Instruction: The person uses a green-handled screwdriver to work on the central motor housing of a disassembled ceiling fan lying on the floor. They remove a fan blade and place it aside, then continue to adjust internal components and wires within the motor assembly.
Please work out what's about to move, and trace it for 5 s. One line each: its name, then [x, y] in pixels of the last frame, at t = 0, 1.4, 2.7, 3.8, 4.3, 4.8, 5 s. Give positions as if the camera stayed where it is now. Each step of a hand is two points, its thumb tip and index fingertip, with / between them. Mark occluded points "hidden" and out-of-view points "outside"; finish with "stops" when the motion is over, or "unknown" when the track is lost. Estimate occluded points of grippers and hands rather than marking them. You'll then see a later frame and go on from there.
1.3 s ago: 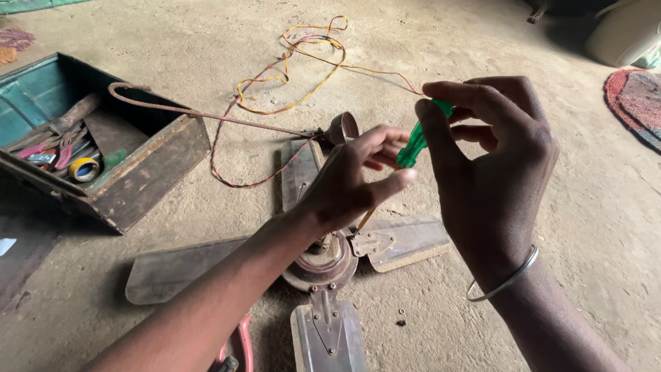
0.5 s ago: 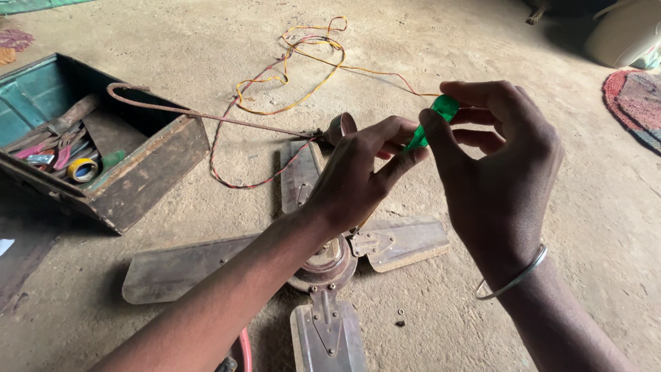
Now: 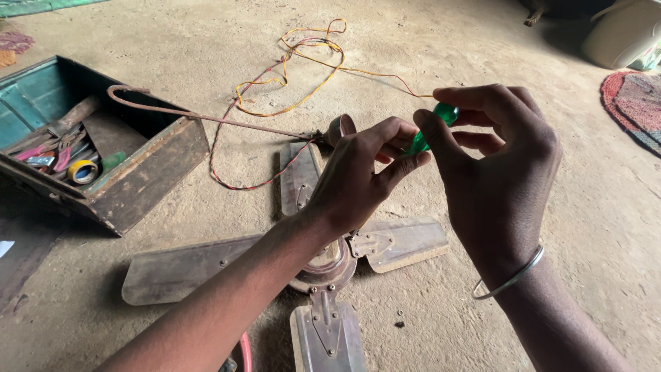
left hand: [426, 158]/[421, 138] [426, 169]/[422, 141] [426, 168]/[421, 147] [425, 169]/[415, 151] [430, 156]/[429, 135] [427, 162]/[428, 139] [429, 166]/[425, 145]
right hand: [421, 117]/[436, 98] [423, 116]/[425, 87] [421, 113]/[428, 79] [425, 112]/[445, 83] [427, 121]/[442, 85] [428, 123]/[446, 86] [427, 112]/[438, 78]

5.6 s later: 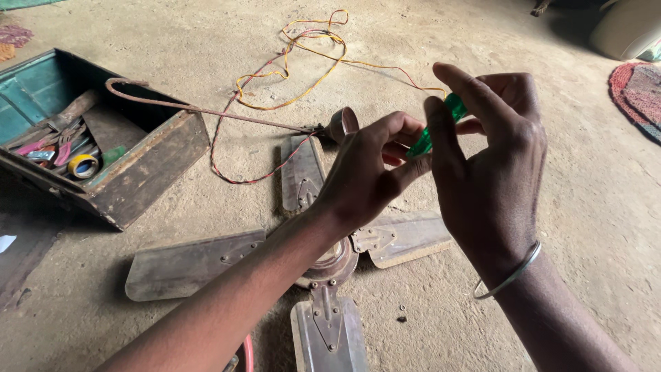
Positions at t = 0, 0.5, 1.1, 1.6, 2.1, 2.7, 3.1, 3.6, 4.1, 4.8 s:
green-handled screwdriver: [420, 145] [417, 142] [419, 139] [426, 135] [421, 128] [421, 128] [419, 134] [418, 129] [418, 133] [427, 129]
left hand: [436, 158]/[427, 137] [426, 154]/[423, 143] [433, 152]/[427, 126] [432, 149]/[426, 125] [425, 143]/[430, 116] [431, 139]/[430, 115] [434, 145]/[429, 122] [433, 141]/[431, 113] [438, 148]/[429, 113] [435, 134]/[435, 111]
right hand: [433, 107]/[436, 72] [440, 114]/[436, 82] [421, 105]/[426, 76] [431, 107]/[436, 80] [430, 108]/[434, 75] [431, 107]/[436, 71] [420, 106]/[452, 79] [428, 96]/[436, 71] [428, 103]/[442, 72] [441, 103]/[448, 68]

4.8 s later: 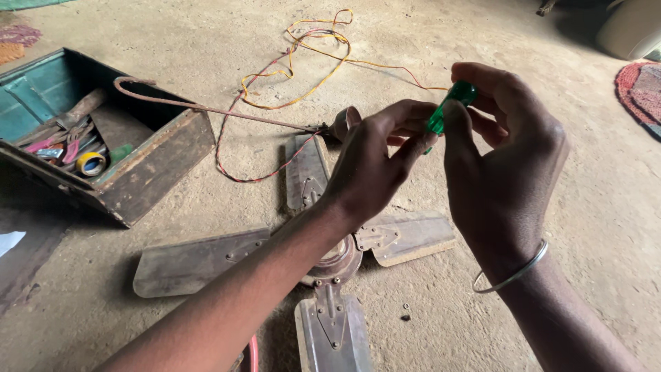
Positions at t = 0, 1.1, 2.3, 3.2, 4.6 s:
green-handled screwdriver: [434, 128] [434, 132] [434, 143] [427, 144] [429, 141]
left hand: [441, 133]/[442, 111] [440, 146]/[441, 122] [435, 147]/[434, 123] [435, 156]/[426, 132] [439, 150]/[440, 134]
right hand: [448, 102]/[456, 67] [448, 108]/[449, 68] [456, 111]/[457, 75] [441, 119]/[445, 71] [440, 124]/[457, 65]

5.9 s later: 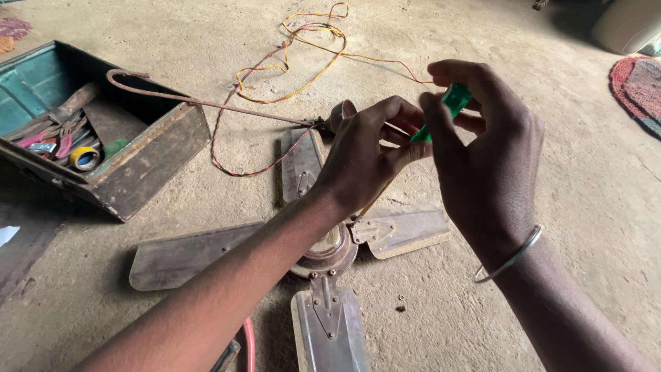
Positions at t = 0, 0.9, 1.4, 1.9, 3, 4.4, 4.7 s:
green-handled screwdriver: [422, 134] [416, 127] stops
left hand: [430, 147]/[420, 124] [425, 142]/[418, 124] [426, 139]/[422, 124] [424, 136]/[421, 116] [416, 142]/[421, 121] [425, 151]/[411, 122] [422, 143]/[417, 119]
right hand: [425, 95]/[430, 67] [433, 97]/[442, 61] [429, 90]/[429, 52] [427, 96]/[434, 47] [431, 99]/[430, 60] [417, 94]/[442, 65] [421, 90]/[429, 54]

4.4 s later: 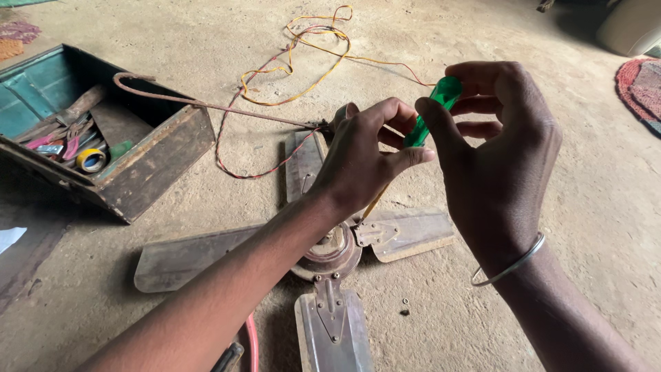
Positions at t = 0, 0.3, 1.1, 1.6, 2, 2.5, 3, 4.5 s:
right hand: [424, 101]/[450, 73] [429, 98]/[437, 61] [428, 87]/[452, 68] [423, 89]/[445, 67] [425, 100]/[450, 73] [428, 101]/[446, 72] [417, 105]/[444, 70] [435, 107]/[442, 68]

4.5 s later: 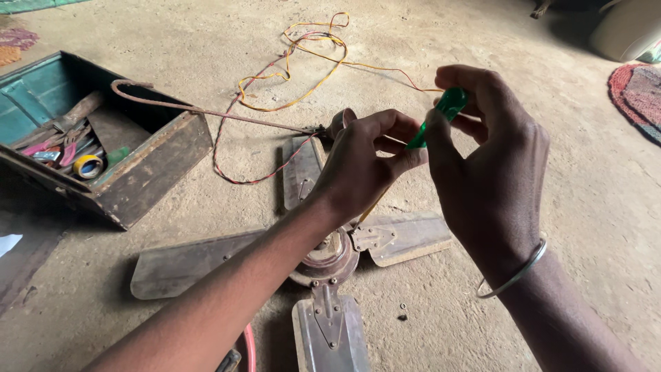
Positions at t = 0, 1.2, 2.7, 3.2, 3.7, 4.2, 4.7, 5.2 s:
left hand: [425, 155]/[419, 136] [426, 159]/[410, 133] [360, 228]/[358, 214] [347, 225]/[349, 220] [345, 218]/[348, 222] [344, 216]/[350, 220] [348, 223]/[352, 221] [353, 228]/[350, 223]
right hand: [431, 112]/[438, 74] [418, 112]/[432, 75] [439, 117]/[443, 78] [433, 110]/[440, 70] [425, 102]/[433, 68] [431, 101]/[453, 73] [437, 97]/[454, 70] [446, 93]/[463, 65]

